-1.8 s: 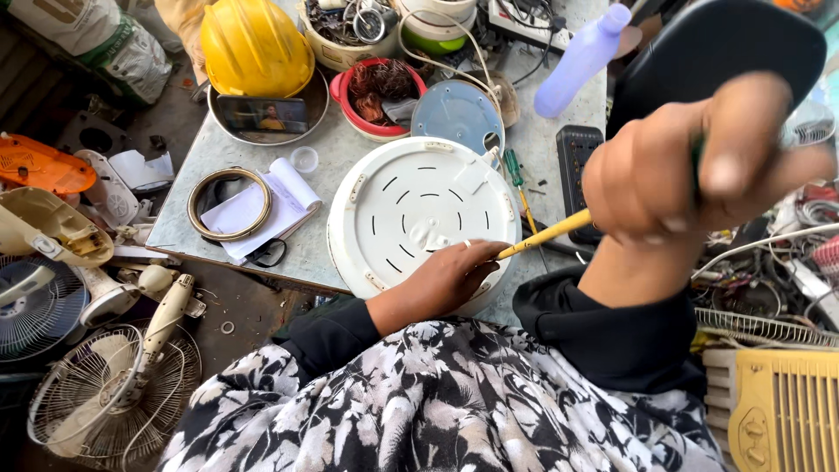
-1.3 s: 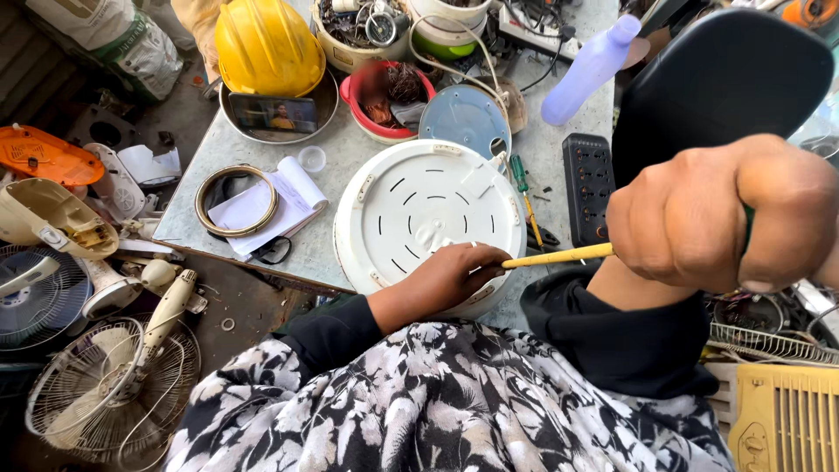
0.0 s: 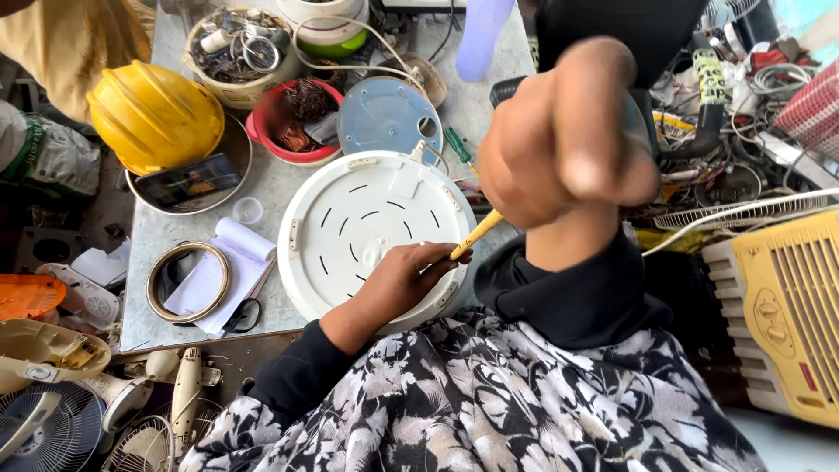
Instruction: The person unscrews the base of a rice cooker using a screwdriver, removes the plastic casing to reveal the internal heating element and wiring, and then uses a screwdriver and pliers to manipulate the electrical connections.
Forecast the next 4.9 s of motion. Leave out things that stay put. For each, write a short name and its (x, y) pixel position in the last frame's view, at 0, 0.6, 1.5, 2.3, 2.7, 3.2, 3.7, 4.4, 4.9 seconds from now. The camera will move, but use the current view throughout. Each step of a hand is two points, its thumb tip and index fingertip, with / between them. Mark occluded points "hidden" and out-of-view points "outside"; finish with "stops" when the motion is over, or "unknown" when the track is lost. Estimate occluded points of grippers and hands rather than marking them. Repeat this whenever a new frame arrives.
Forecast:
white rice cooker with pink flowers: (376, 244) (375, 245) (370, 250) stops
round white plastic cooker base: (376, 239) (375, 239) (369, 244) (360, 246) (362, 245) stops
large screwdriver with green handle and yellow shaft: (511, 199) (495, 163) (474, 181) (463, 147) (441, 159) (594, 179) (515, 222) (478, 259) (483, 260)
left hand: (455, 268)/(464, 253) (456, 263)/(449, 254) (454, 263)/(447, 252) (450, 271)/(450, 250) (451, 271)/(436, 260) (434, 284)/(446, 264) (441, 276)/(431, 270) (439, 276)/(430, 257) (432, 282)/(437, 258)
right hand: (639, 183)/(595, 174) (564, 102)/(508, 105) (554, 149)/(484, 100) (520, 95)/(524, 12) (446, 177)/(452, 77) (713, 129)/(685, 74) (471, 226)/(473, 215) (450, 261)/(443, 249) (453, 260)/(443, 249)

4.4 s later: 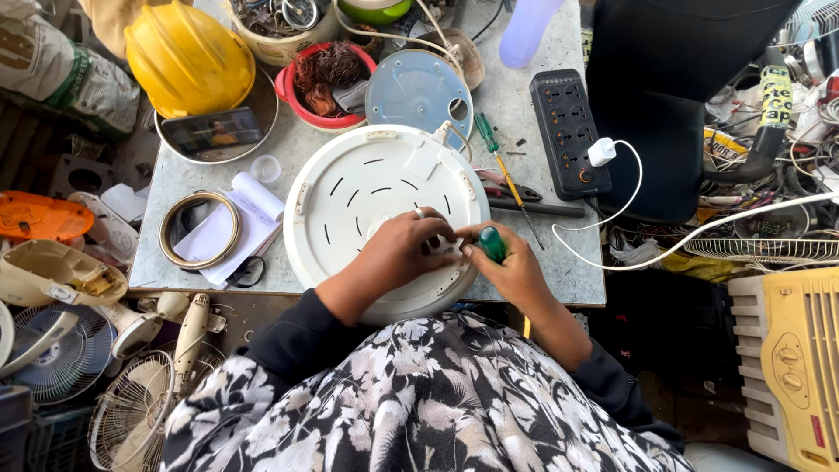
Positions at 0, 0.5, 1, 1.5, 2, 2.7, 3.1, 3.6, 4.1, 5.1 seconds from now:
white rice cooker with pink flowers: (387, 228) (388, 228) (384, 229) (386, 228) (386, 227) (392, 234) (393, 237) (391, 233) (392, 232) (375, 210)
round white plastic cooker base: (387, 216) (388, 218) (384, 217) (385, 218) (385, 214) (390, 229) (391, 230) (390, 229) (392, 229) (393, 295)
large screwdriver with green handle and yellow shaft: (496, 252) (501, 253) (497, 254) (501, 255) (520, 238) (509, 207) (515, 208) (507, 229) (504, 251) (512, 234)
left hand: (454, 262)/(449, 242) (447, 267)/(456, 244) (450, 264)/(451, 245) (452, 244)/(442, 235) (450, 242)/(452, 218) (321, 218)/(295, 187) (319, 223)/(292, 192) (274, 226)/(305, 228) (292, 186)/(325, 198) (329, 228)/(319, 213)
right hand: (467, 250)/(462, 236) (470, 249)/(462, 236) (466, 251)/(460, 238) (467, 250)/(462, 235) (483, 230)/(484, 225) (484, 192)/(477, 183) (487, 196)/(481, 184) (490, 224)/(484, 224) (491, 241)/(482, 239) (484, 229)/(477, 214)

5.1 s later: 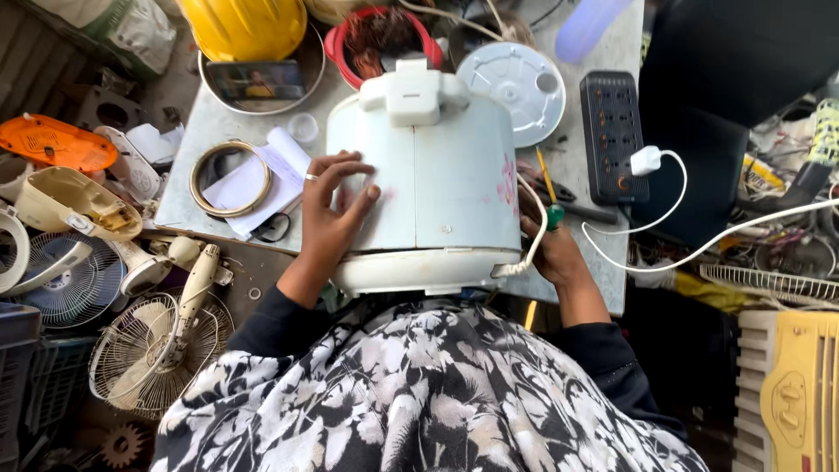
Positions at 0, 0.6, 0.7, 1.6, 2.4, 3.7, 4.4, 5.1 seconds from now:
white rice cooker with pink flowers: (422, 181) (432, 170) (427, 175) (432, 169) (406, 159) (402, 171) (397, 180) (402, 173)
round white plastic cooker base: (426, 270) (434, 276) (434, 280) (449, 278) (422, 275) stops
large screwdriver with green handle and yellow shaft: (551, 229) (554, 279) (557, 283) (557, 279) (557, 286) (568, 158) (546, 197) (562, 191)
round metal inner lid: (513, 93) (513, 93) (513, 93) (513, 93) (513, 93) (499, 68) (507, 71) (507, 71)
cream power cord: (540, 216) (540, 216) (540, 216) (540, 216) (525, 236) stops
left hand: (376, 191)/(368, 174) (397, 195)/(388, 153) (408, 189)/(389, 134) (436, 308)/(432, 261) (396, 303)/(367, 254) (396, 302)/(363, 255) (403, 310)/(372, 261) (397, 307)/(368, 257)
right hand: (524, 219)/(517, 203) (533, 274)/(530, 248) (535, 276)/(534, 252) (550, 273)/(543, 241) (531, 281)/(531, 257) (544, 171)/(557, 177) (539, 225)/(529, 222) (548, 228)/(555, 209)

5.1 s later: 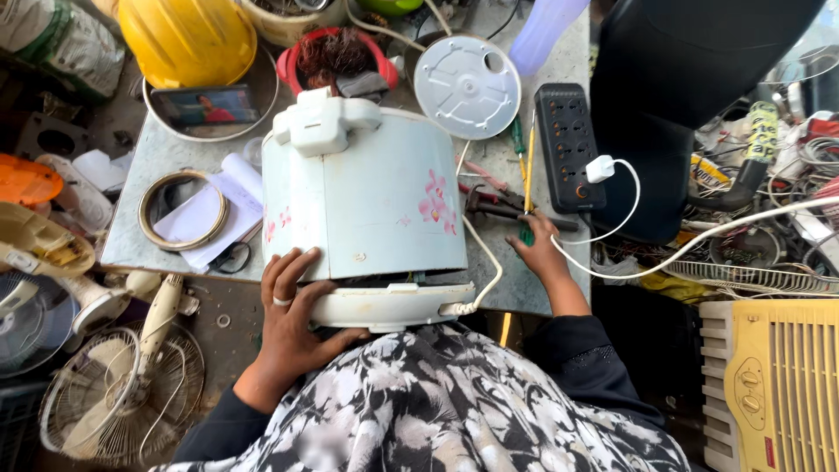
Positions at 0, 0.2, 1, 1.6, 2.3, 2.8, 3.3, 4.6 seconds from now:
white rice cooker with pink flowers: (363, 199) (364, 200) (352, 199) (352, 196) (373, 199) (367, 211) (370, 207) (342, 215)
round white plastic cooker base: (391, 305) (392, 306) (386, 316) (396, 314) (431, 294) (400, 338) (386, 337) (339, 338)
cream power cord: (488, 252) (488, 252) (473, 250) (465, 275) (497, 285) (502, 294) (496, 296) (453, 301)
left hand: (368, 336)/(334, 288) (371, 337)/(334, 288) (374, 356)/(388, 294) (379, 351)/(408, 295) (400, 339)/(424, 293) (356, 376)/(354, 342) (332, 375)/(321, 324) (249, 321)/(244, 317)
right hand: (516, 239)/(522, 220) (526, 233)/(525, 205) (459, 331)/(460, 309) (454, 325)/(455, 308) (490, 288)/(491, 277) (507, 331)/(504, 315) (498, 350)/(496, 330) (447, 329)/(442, 309)

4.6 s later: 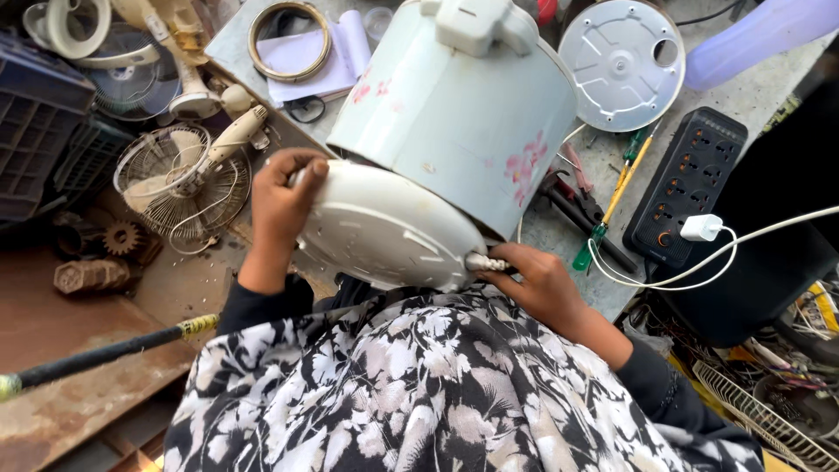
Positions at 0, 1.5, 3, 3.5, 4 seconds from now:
white rice cooker with pink flowers: (455, 118) (438, 115) (444, 105) (453, 106) (465, 101)
round white plastic cooker base: (389, 228) (434, 216) (401, 207) (407, 220) (432, 215)
cream power cord: (505, 256) (537, 199) (591, 193) (603, 180) (596, 238)
left hand: (324, 167)/(319, 163) (464, 258)/(475, 168) (501, 233)/(524, 213) (466, 252)/(494, 224) (460, 249)/(497, 213)
right hand: (486, 276)/(491, 257) (501, 256)/(508, 241) (574, 225)/(585, 220) (556, 220)/(560, 203) (567, 297)/(571, 270)

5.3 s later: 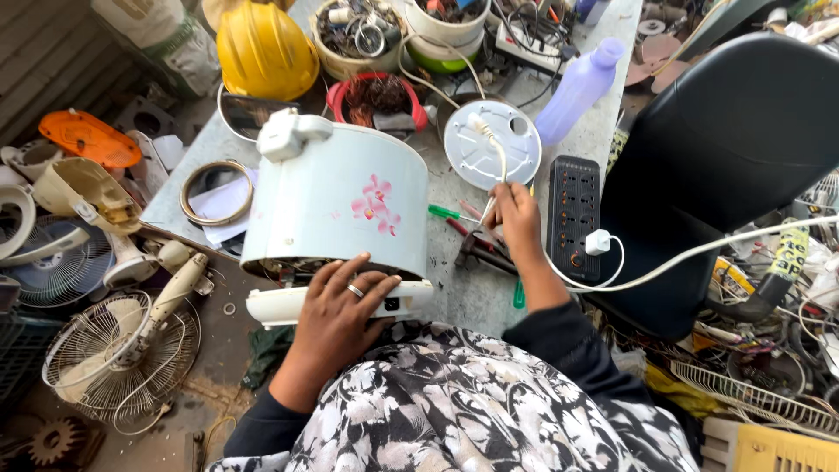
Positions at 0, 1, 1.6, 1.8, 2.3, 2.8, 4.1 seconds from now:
round metal inner lid: (493, 144) (497, 144) (416, 116) stops
cream power cord: (501, 170) (465, 196) (493, 171) (487, 156) (507, 101) (470, 118) (461, 110)
left hand: (388, 319)/(395, 277) (382, 318)/(393, 274) (389, 313)/(392, 271) (391, 313)/(392, 269) (397, 314)/(401, 270) (396, 312)/(401, 269) (380, 303)/(395, 281)
right hand: (499, 188)/(491, 199) (513, 162)/(508, 160) (438, 206)/(450, 176) (480, 187)/(476, 167) (510, 17)/outside (503, 143)/(509, 132) (492, 96)/(486, 84)

